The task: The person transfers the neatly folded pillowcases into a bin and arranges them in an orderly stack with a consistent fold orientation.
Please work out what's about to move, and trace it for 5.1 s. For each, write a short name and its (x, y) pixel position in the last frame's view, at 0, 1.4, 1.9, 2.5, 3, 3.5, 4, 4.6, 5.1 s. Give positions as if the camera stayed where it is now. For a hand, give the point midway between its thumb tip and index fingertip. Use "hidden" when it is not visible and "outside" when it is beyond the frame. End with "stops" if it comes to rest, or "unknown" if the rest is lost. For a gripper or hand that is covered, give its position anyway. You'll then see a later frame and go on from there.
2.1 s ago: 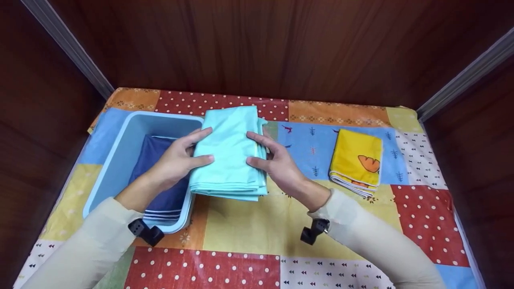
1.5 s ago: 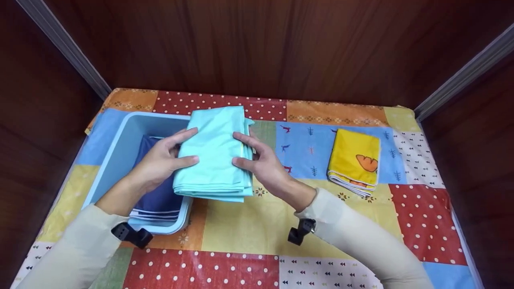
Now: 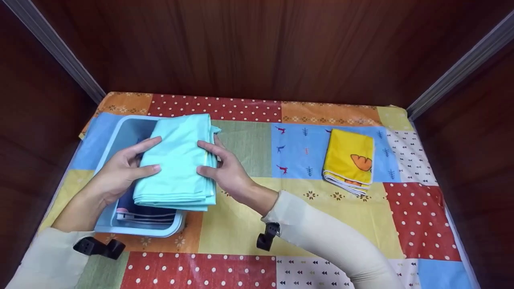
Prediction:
folded mint pillowcase: (177, 161) (162, 166) (157, 166) (156, 164) (150, 165) (158, 194) stops
left hand: (166, 150) (146, 152) (139, 154) (138, 152) (135, 152) (121, 149) (129, 153) (145, 147) (160, 150)
right hand: (202, 152) (182, 154) (175, 156) (172, 157) (169, 159) (171, 155) (174, 154) (182, 150) (194, 147)

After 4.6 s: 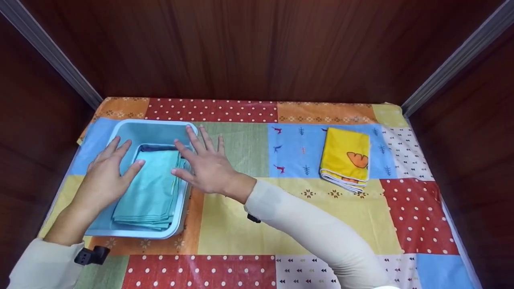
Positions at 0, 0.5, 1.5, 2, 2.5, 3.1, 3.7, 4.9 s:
left hand: (142, 150) (157, 152) (187, 143) (203, 138) (223, 133) (245, 130) (270, 128) (311, 139)
right hand: (179, 152) (191, 148) (220, 141) (238, 136) (259, 132) (278, 130) (303, 129) (338, 136)

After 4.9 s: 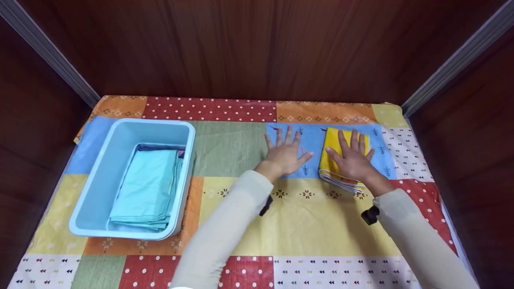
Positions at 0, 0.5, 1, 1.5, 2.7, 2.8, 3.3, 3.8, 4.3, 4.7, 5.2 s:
folded yellow carrot-print pillowcase: (344, 157) (344, 157) (344, 157) (341, 162) (338, 168) (336, 168) (333, 172) (333, 173) (335, 174) stops
left hand: (310, 139) (325, 153) (337, 172) (329, 167) (321, 163) (322, 160) (326, 169) (323, 171) (325, 169) (327, 170) (329, 168)
right hand: (337, 136) (354, 142) (361, 151) (367, 156) (357, 161) (357, 160) (347, 169) (346, 172) (347, 170) (349, 170) (351, 167)

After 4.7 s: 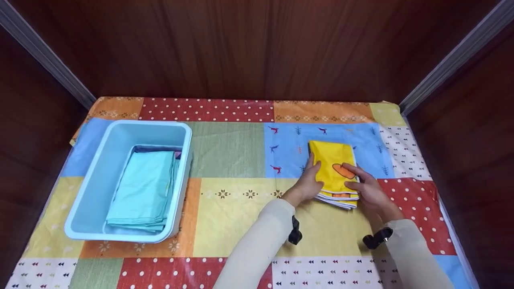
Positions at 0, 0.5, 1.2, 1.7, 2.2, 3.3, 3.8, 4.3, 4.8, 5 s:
folded yellow carrot-print pillowcase: (334, 173) (336, 171) (338, 167) (339, 164) (343, 162) (343, 161) (340, 160) (337, 160) (334, 160) (331, 160)
left hand: (325, 169) (327, 168) (330, 164) (330, 161) (333, 160) (333, 163) (331, 163) (329, 164) (325, 165) (323, 165)
right hand: (347, 169) (349, 167) (352, 162) (353, 159) (356, 157) (358, 155) (355, 154) (353, 154) (349, 155) (348, 156)

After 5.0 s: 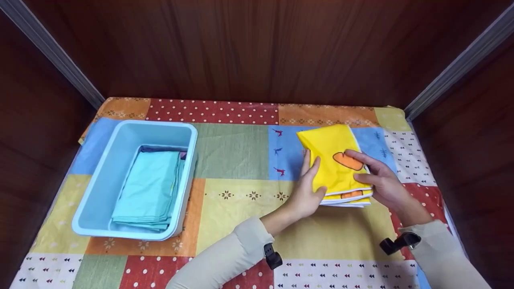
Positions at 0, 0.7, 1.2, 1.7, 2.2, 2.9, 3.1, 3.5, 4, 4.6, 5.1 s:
folded yellow carrot-print pillowcase: (335, 164) (329, 164) (322, 164) (317, 165) (313, 165) (305, 166) (302, 166) (297, 167) (290, 169) (282, 169) (273, 168)
left hand: (327, 168) (320, 169) (312, 169) (308, 170) (304, 171) (296, 172) (294, 172) (288, 172) (280, 173) (272, 174) (264, 173)
right hand: (351, 160) (345, 160) (338, 161) (334, 161) (330, 163) (323, 163) (320, 164) (314, 164) (307, 166) (299, 167) (292, 166)

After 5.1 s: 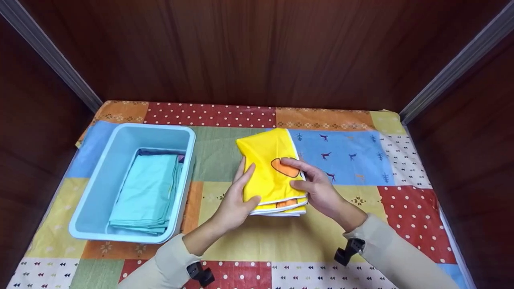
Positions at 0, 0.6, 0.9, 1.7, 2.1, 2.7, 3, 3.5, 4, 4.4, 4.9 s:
folded yellow carrot-print pillowcase: (271, 171) (262, 170) (257, 169) (244, 168) (237, 167) (224, 167) (218, 168) (211, 167) (201, 167) (192, 167) (183, 168)
left hand: (262, 176) (253, 175) (249, 174) (234, 173) (226, 171) (211, 171) (205, 171) (196, 171) (186, 169) (177, 169) (167, 170)
right hand: (289, 169) (280, 167) (276, 167) (262, 165) (256, 163) (242, 164) (237, 165) (229, 164) (220, 163) (211, 164) (202, 164)

